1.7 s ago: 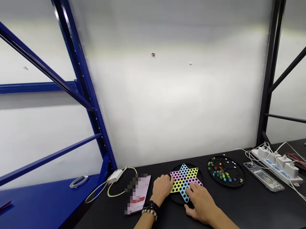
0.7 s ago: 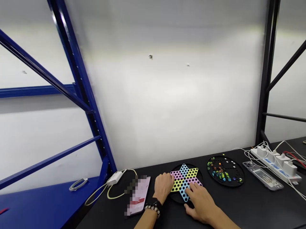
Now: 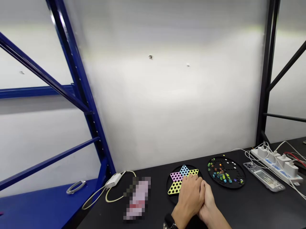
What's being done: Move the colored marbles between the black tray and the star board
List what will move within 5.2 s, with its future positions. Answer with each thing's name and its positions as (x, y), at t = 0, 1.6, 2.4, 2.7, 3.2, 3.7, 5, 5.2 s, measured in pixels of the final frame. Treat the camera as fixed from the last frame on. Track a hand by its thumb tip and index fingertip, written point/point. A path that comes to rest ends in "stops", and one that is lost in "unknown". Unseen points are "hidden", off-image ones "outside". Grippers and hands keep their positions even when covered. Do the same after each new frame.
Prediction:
left hand: (203, 181)/(203, 188) (171, 182)/(173, 181) unknown
right hand: (195, 178)/(186, 185) outside/(179, 220) (179, 223)/(180, 223) (179, 223)/(182, 223) (191, 189)/(189, 199) (204, 175)/(201, 186) (192, 210)/(187, 186) (194, 201)/(190, 183)

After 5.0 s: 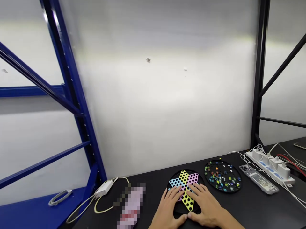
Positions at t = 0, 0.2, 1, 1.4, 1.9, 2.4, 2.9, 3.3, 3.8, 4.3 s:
left hand: (186, 217)/(185, 191) (185, 216)/(185, 191) (185, 209)/(185, 196) (184, 205)/(185, 196) stops
right hand: (189, 218)/(184, 193) (192, 209)/(187, 189) (235, 173)/(233, 170) (233, 163)/(231, 161) (233, 154)/(232, 156) (225, 160)/(227, 165) (219, 174)/(222, 175) (224, 159)/(223, 164) (217, 180)/(220, 181) (215, 158)/(216, 161)

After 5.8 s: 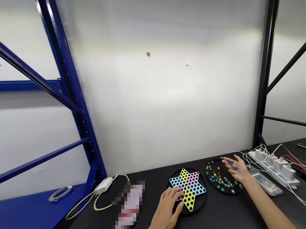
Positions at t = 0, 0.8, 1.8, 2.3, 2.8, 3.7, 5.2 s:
bunch of dark blue marbles: (232, 165) (225, 172) hidden hidden (201, 181) stops
right hand: (231, 156)/(225, 156) (224, 161)/(221, 162) (196, 162)/(201, 172) (195, 176)/(198, 182) (222, 175)/(219, 173) (214, 176)/(214, 175) (213, 159)/(215, 165)

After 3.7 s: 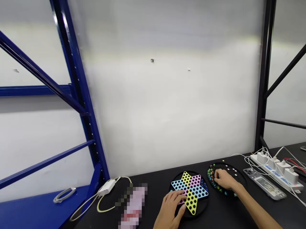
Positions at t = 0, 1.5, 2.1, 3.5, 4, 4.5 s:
right hand: (217, 179)/(217, 178) (215, 161)/(217, 167) unknown

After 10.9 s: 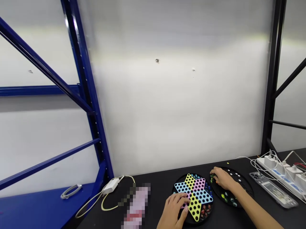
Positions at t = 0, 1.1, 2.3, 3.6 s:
right hand: (215, 176)/(210, 174) (236, 195)/(231, 193) (218, 175)/(219, 180) (215, 185)/(213, 185)

